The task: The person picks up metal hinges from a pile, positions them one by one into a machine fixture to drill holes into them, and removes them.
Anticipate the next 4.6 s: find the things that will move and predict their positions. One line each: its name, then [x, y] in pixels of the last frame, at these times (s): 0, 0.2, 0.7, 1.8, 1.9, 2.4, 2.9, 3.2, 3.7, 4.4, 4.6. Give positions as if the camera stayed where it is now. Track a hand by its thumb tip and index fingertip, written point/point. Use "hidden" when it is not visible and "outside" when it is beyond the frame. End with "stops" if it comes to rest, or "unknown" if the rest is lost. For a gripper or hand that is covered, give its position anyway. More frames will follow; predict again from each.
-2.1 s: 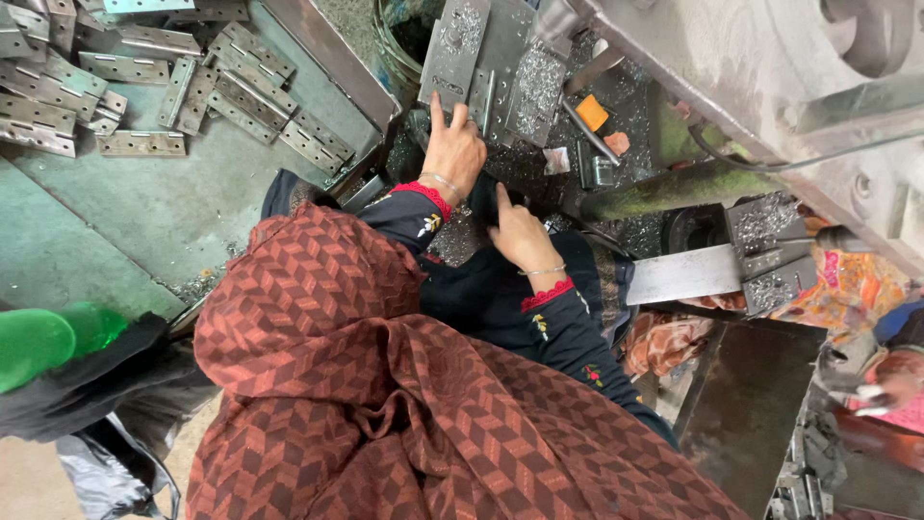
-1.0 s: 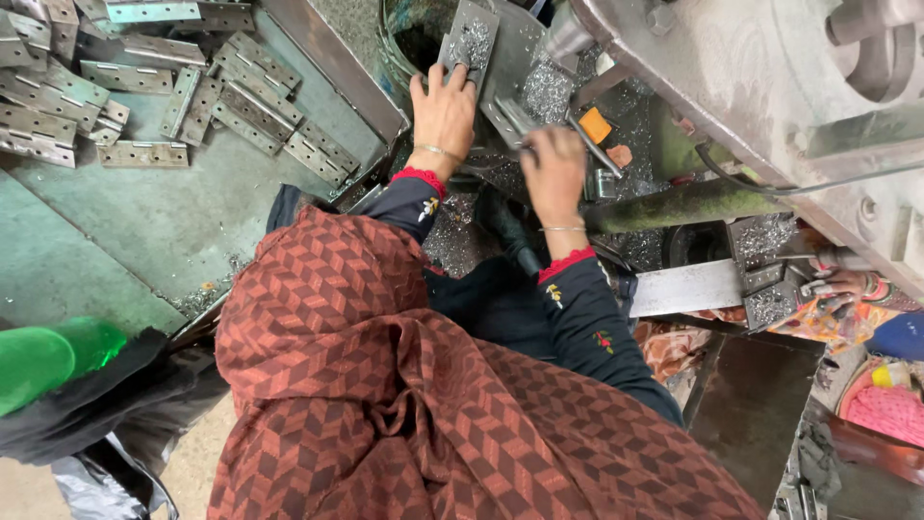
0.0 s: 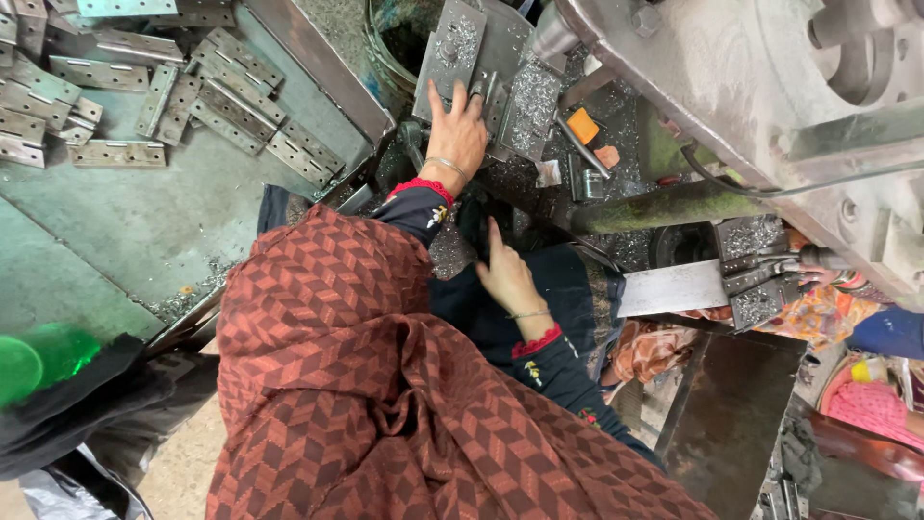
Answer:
steel hinge: [491, 98] [489, 98] [487, 93] [491, 66] [494, 68] [480, 60] [491, 49] stops
steel hinge: [306, 149] [306, 149] [306, 149] [306, 149] [306, 149] [306, 149] [276, 148] [281, 136] [270, 27] [478, 115] [486, 103]
left hand: [480, 133]/[473, 120] [479, 131]/[472, 120] [476, 126]/[470, 116] [475, 126]/[471, 106] [478, 122]/[471, 108] [464, 88]/[452, 62] [311, 161]/[271, 151] [296, 146]/[252, 143] [329, 70]/[284, 55] [472, 147]/[461, 140] [478, 132]/[469, 120]

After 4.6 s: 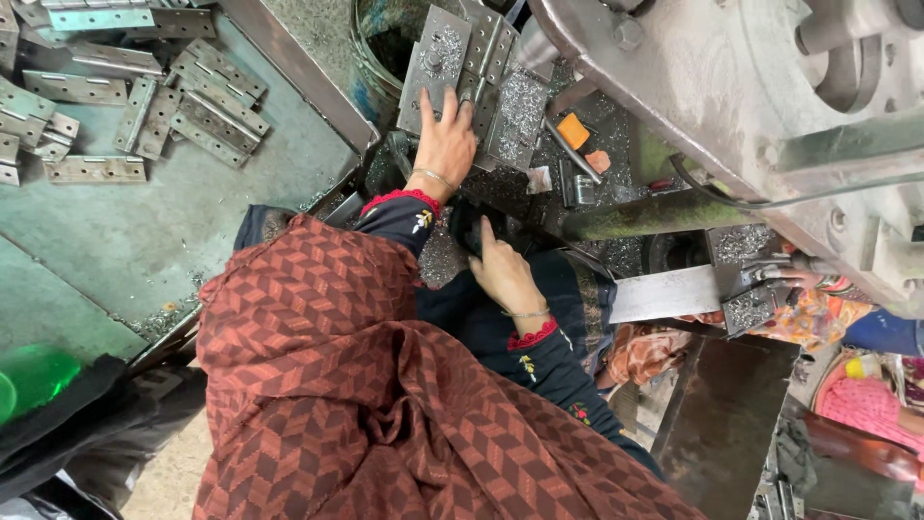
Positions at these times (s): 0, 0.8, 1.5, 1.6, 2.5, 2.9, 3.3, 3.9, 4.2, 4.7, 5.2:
steel hinge: [478, 110] [478, 97] [479, 85] [481, 83] [487, 74] [485, 72] [492, 67] [474, 132] [477, 139] [511, 141] [476, 121]
black machine lever handle: [469, 228] [460, 245] [460, 243] [468, 235] [461, 254] [466, 243] [459, 251] [474, 224] stops
left hand: [471, 140]/[462, 128] [468, 147]/[460, 134] [463, 132]/[458, 121] [463, 121]/[460, 111] [471, 126]/[465, 113] [470, 128]/[463, 116] [468, 119]/[463, 110] [458, 180]/[449, 178] [459, 167]/[455, 154] [480, 123]/[486, 116] [465, 154]/[459, 136]
right hand: [473, 261]/[488, 215] [459, 279]/[478, 232] [464, 278]/[483, 230] [472, 267]/[488, 222] [461, 287]/[480, 242] [471, 276]/[487, 231] [463, 283]/[483, 238] [479, 258]/[491, 212] [479, 258]/[493, 212] [513, 169]/[532, 140] [485, 173]/[480, 139]

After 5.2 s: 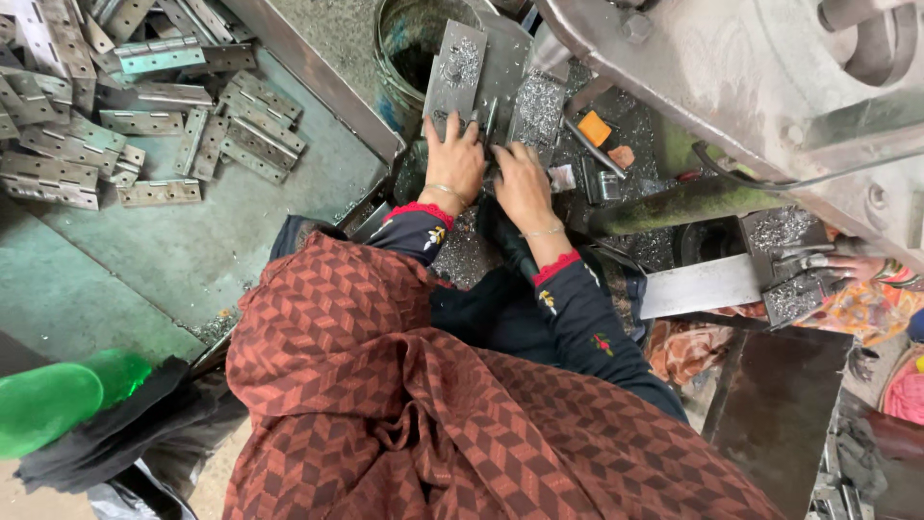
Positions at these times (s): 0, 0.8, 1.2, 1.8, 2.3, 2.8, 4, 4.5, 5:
steel hinge: [491, 127] [491, 108] [490, 99] [492, 87] [492, 77] [489, 73] [495, 68] stops
steel hinge: [266, 140] [266, 140] [266, 140] [266, 140] [266, 140] [266, 140] [241, 105] [493, 136] [490, 118]
black machine lever handle: [494, 222] [486, 235] [485, 237] [486, 235] [484, 239] [482, 249] [480, 238] stops
left hand: [482, 160]/[476, 143] [484, 135]/[476, 126] [481, 124]/[475, 113] [481, 131]/[476, 112] [481, 124]/[474, 105] [477, 124]/[466, 105] [275, 105]/[221, 99] [465, 131]/[456, 106] [481, 164]/[470, 154]
right hand: [502, 177]/[495, 144] [491, 267]/[500, 219] [489, 274]/[501, 224] [487, 264]/[498, 219] [485, 270]/[494, 223] [487, 283]/[495, 231] [483, 267]/[489, 220] stops

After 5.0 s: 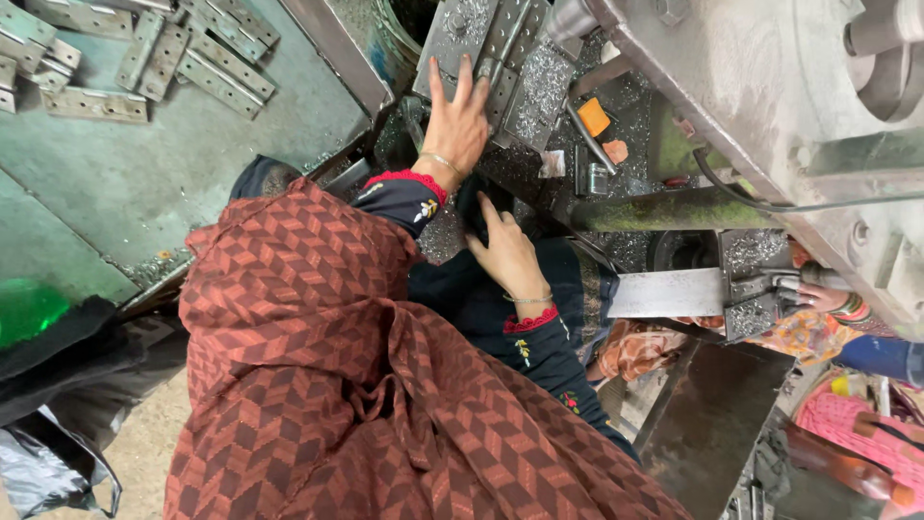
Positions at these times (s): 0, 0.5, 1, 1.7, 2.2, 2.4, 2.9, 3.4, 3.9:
steel hinge: [495, 84] [502, 64] [507, 53] [506, 53] [518, 38] [512, 37] [497, 99] [523, 124] [500, 111]
black machine lever handle: [474, 207] [462, 229] [459, 233] [464, 227] [460, 239] [468, 223] [481, 201] [488, 208] [488, 208]
left hand: [481, 131]/[470, 118] [486, 118]/[478, 102] [487, 100]/[480, 88] [483, 107]/[478, 89] [496, 89]/[488, 75] [488, 95]/[484, 79] [470, 150]/[469, 129] [496, 127]/[495, 111] [480, 119]/[482, 99]
right hand: [469, 237]/[483, 189] [456, 266]/[469, 217] [452, 271]/[467, 219] [463, 256]/[478, 211] [451, 264]/[463, 221] [466, 255]/[478, 208] [474, 231]/[490, 187] [521, 179]/[550, 145] [505, 158]/[509, 135]

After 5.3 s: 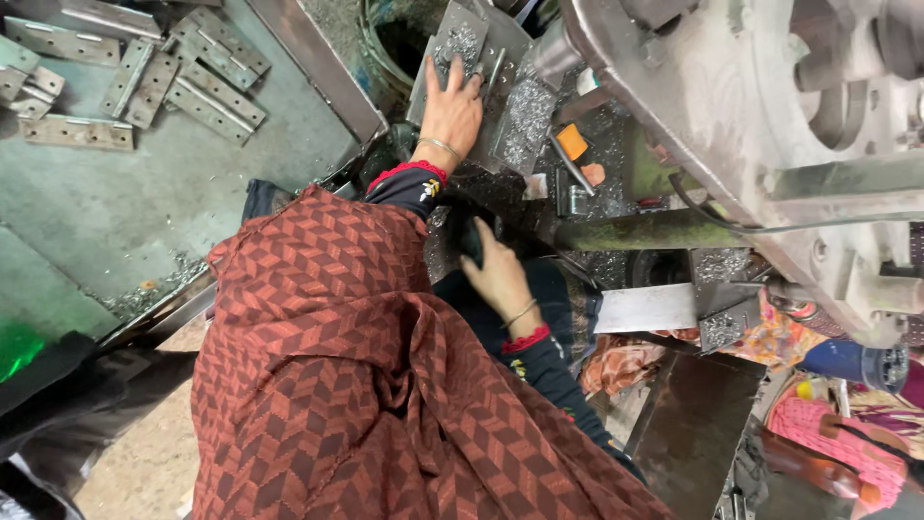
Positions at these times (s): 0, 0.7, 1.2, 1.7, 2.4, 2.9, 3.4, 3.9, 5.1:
steel hinge: [494, 75] [511, 55] [505, 50] stops
steel hinge: [215, 103] [215, 103] [215, 103] [192, 98] [271, 5] [493, 123] [491, 106] [487, 107] [491, 85]
left hand: [476, 107]/[472, 101] [483, 111]/[479, 93] [332, 31]/[298, 11] [249, 70]/[208, 68] [305, 40]/[272, 13] [473, 137]/[486, 114] [471, 138]/[465, 125] [473, 141]/[465, 128] [473, 118]/[469, 103]
right hand: [464, 263]/[481, 217] [454, 280]/[471, 231] [468, 258]/[479, 216] [463, 251]/[476, 208] [466, 249]/[480, 205] [468, 246]/[482, 204] [466, 254]/[481, 206] [463, 264]/[480, 213] [464, 265]/[483, 214]

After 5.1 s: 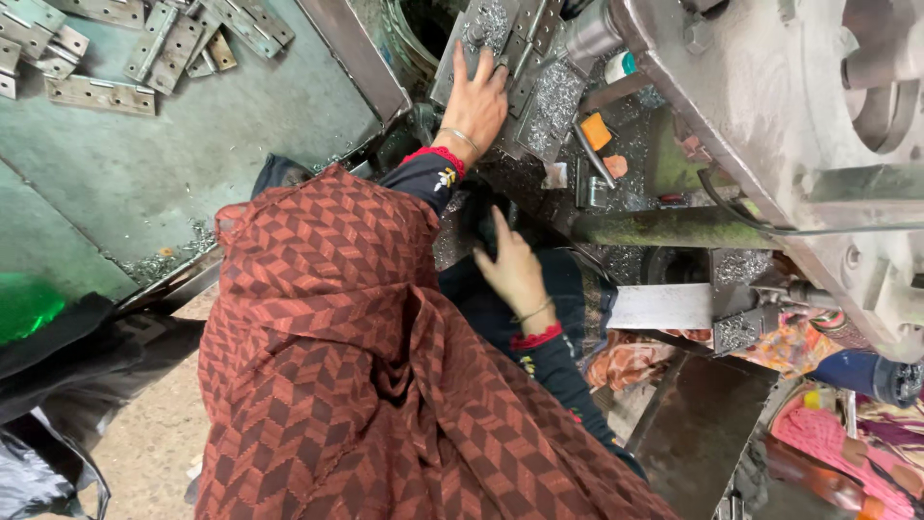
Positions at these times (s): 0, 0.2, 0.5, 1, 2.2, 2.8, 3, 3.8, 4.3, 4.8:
steel hinge: [520, 69] [523, 55] [527, 58] [525, 53] [507, 112] [563, 101] [521, 100] [512, 86] [520, 73] [518, 61]
black machine lever handle: [482, 221] [481, 220] [475, 232] [474, 228] [495, 194] [496, 194] [496, 194] [469, 224] [467, 230] [462, 231]
left hand: [496, 104]/[493, 89] [501, 94]/[497, 82] [499, 103]/[496, 84] [499, 103]/[494, 82] [476, 146]/[474, 130] [509, 102]/[517, 88] [483, 84]/[491, 58] [492, 120]/[487, 104] [496, 107]/[491, 96] [496, 91]/[489, 80]
right hand: [480, 252]/[502, 202] [477, 246]/[496, 202] [466, 262]/[489, 212] [468, 259]/[487, 213] [489, 221]/[507, 183] [564, 135]/[572, 123] [534, 142]/[541, 125] [467, 264]/[490, 211] [463, 265]/[485, 218] [460, 264]/[475, 217]

